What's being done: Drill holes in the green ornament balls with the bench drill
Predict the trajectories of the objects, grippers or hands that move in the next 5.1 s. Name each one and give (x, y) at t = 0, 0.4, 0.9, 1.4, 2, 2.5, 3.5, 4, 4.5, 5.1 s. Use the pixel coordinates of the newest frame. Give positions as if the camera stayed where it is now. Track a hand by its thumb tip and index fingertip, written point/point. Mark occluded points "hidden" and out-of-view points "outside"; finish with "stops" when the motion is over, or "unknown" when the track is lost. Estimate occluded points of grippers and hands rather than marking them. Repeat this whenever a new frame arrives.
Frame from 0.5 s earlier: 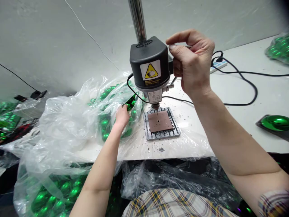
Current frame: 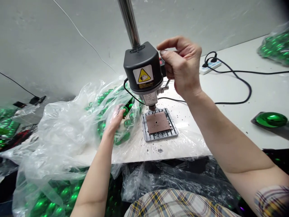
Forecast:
drill feed lever with red grip: (170, 79) (171, 79) (172, 78) (172, 79) (174, 89) (173, 94) (170, 83) stops
green ornament ball: hidden (143, 117) (154, 117) (157, 119) (157, 118) (157, 119) (165, 167) (157, 167) hidden hidden
left hand: (125, 108)/(125, 105) (142, 113)/(143, 113) (156, 120)/(150, 113) (160, 122)/(154, 115) (161, 122)/(154, 116) (161, 122)/(154, 116) (163, 176)/(172, 167) (128, 114)/(128, 113) (128, 112)/(125, 109) (143, 116)/(145, 114)
right hand: (156, 46)/(159, 51) (162, 38)/(159, 51) (162, 37)/(159, 50) (163, 40)/(158, 51) (170, 82)/(168, 81) (173, 100)/(173, 98) (159, 52)/(163, 55) (160, 49)/(161, 56) (160, 50)/(161, 55) (163, 48)/(160, 55)

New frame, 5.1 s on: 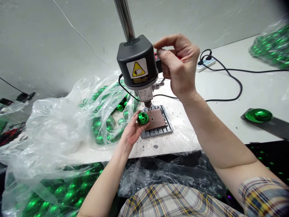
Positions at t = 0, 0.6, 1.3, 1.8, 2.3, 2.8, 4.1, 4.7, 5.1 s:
drill feed lever with red grip: (164, 78) (165, 76) (164, 75) (164, 77) (167, 84) (167, 90) (161, 78) stops
green ornament ball: (143, 118) (145, 112) (151, 115) (152, 116) (152, 116) (152, 116) hidden hidden hidden
green ornament ball: hidden hidden hidden hidden hidden hidden hidden (120, 107) (134, 115)
left hand: (138, 113)/(141, 111) (146, 114)/(141, 109) (155, 120)/(148, 113) (156, 120)/(148, 114) (156, 120)/(148, 114) (156, 120)/(149, 114) (127, 118)/(128, 114) (116, 100)/(120, 102) (129, 110)/(132, 109)
right hand: (156, 42)/(154, 50) (151, 44)/(155, 42) (154, 42)/(154, 43) (154, 47)/(156, 46) (164, 73)/(162, 72) (166, 94)/(167, 90) (155, 49)/(154, 49) (156, 48)/(156, 48) (154, 47)/(156, 48)

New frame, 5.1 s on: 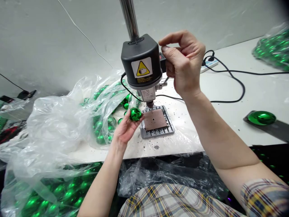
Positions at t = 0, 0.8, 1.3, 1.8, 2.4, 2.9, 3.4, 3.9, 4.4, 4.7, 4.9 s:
drill feed lever with red grip: (168, 78) (170, 76) (170, 79) (172, 85) (171, 89) (168, 77) (166, 78) (167, 78) (168, 78) stops
green ornament ball: (135, 115) (152, 115) (154, 115) (154, 116) (154, 116) (160, 143) (151, 162) hidden hidden hidden hidden
green ornament ball: hidden hidden hidden hidden hidden hidden hidden hidden (126, 113) (127, 110) (137, 116)
left hand: (131, 109)/(133, 109) (156, 119)/(149, 113) (157, 119)/(150, 114) (158, 119)/(151, 114) (158, 119)/(151, 114) (164, 149)/(160, 142) (141, 142)/(141, 134) (130, 115)/(129, 109) (128, 117)/(128, 110) (125, 109)/(126, 106) (132, 112)/(138, 112)
right hand: (159, 45)/(162, 47) (161, 47)/(163, 46) (161, 52)/(162, 53) (171, 76)/(168, 76) (168, 98)/(167, 96) (159, 43)/(162, 41) (159, 49)/(161, 49) (161, 49)/(161, 49) (160, 40)/(162, 48) (161, 44)/(161, 48) (161, 48)/(162, 49)

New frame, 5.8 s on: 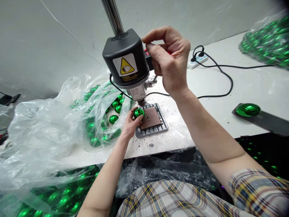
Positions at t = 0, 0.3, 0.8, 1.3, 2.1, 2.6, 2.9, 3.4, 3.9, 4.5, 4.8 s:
drill feed lever with red grip: (156, 75) (156, 76) (157, 77) (160, 82) (156, 76) (154, 76) (154, 76) (154, 75) (156, 74) (156, 74) (156, 77)
green ornament ball: (139, 113) (143, 113) (147, 115) (147, 115) (145, 115) (152, 159) hidden hidden hidden hidden hidden
green ornament ball: (113, 119) (113, 119) (113, 119) (113, 119) (113, 119) (113, 119) (113, 119) (112, 115) (136, 114) (146, 115) (147, 115)
left hand: (144, 115)/(138, 108) (148, 118)/(143, 108) (152, 118)/(147, 110) (153, 118)/(148, 110) (151, 118)/(144, 111) (154, 171)/(158, 158) (129, 134)/(135, 129) (117, 116)/(114, 109) (135, 113)/(132, 110) (150, 118)/(142, 112) (151, 119)/(144, 111)
right hand: (145, 46)/(145, 44) (145, 44)/(144, 45) (146, 48)/(144, 47) (156, 72)/(153, 70) (148, 48)/(148, 40) (146, 44)/(143, 42) (145, 44)/(143, 43) (145, 42)/(143, 41) (140, 38)/(143, 40) (143, 39)/(143, 40) (146, 48)/(146, 47)

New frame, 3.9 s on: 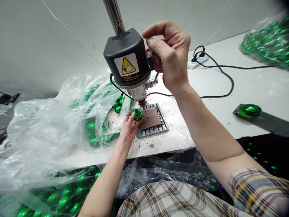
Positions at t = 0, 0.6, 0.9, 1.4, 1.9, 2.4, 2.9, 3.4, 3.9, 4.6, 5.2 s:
drill feed lever with red grip: (158, 74) (158, 74) (158, 77) (163, 83) (161, 92) (157, 74) (156, 74) (156, 73) (156, 72) (157, 73) (157, 75)
green ornament ball: (136, 115) (146, 115) (147, 115) (147, 115) (147, 115) (164, 165) hidden hidden hidden hidden hidden
green ornament ball: hidden hidden hidden hidden hidden hidden hidden (118, 107) (122, 107) (142, 114) (147, 115)
left hand: (135, 113)/(133, 110) (150, 118)/(143, 112) (152, 120)/(145, 111) (152, 119)/(145, 112) (152, 120)/(144, 112) (163, 172)/(165, 161) (151, 150)/(152, 153) (122, 109)/(120, 105) (116, 106)/(120, 103) (144, 116)/(138, 111) (152, 119)/(145, 112)
right hand: (142, 36)/(145, 39) (146, 37)/(145, 39) (149, 47)/(148, 46) (161, 74)/(156, 70) (158, 97)/(159, 93) (145, 31)/(145, 33) (144, 34)/(144, 38) (143, 32)/(143, 37) (143, 34)/(145, 37) (143, 33)/(143, 38) (145, 38)/(145, 42)

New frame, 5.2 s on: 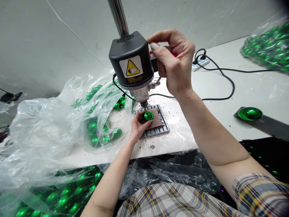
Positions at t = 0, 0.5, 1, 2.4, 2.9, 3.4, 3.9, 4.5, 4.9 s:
drill feed lever with red grip: (160, 77) (164, 85) (164, 90) (158, 74) (159, 74) (159, 75) (160, 75) (160, 75) (163, 81)
green ornament ball: hidden hidden hidden (121, 105) (120, 110) (136, 119) (144, 115) (148, 116) (149, 116)
left hand: (153, 120)/(146, 113) (154, 121)/(146, 113) (153, 120)/(146, 113) (122, 108)/(121, 103) (116, 106)/(120, 106) (136, 117)/(133, 115) (149, 117)/(141, 111) (154, 121)/(146, 112) (154, 121)/(146, 112)
right hand: (150, 41)/(150, 45) (161, 73)/(160, 71) (161, 96)/(160, 94) (147, 39)/(147, 40) (148, 36)/(147, 40) (147, 34)/(147, 40) (146, 38)/(147, 40) (149, 39)/(148, 41) (156, 55)/(153, 55)

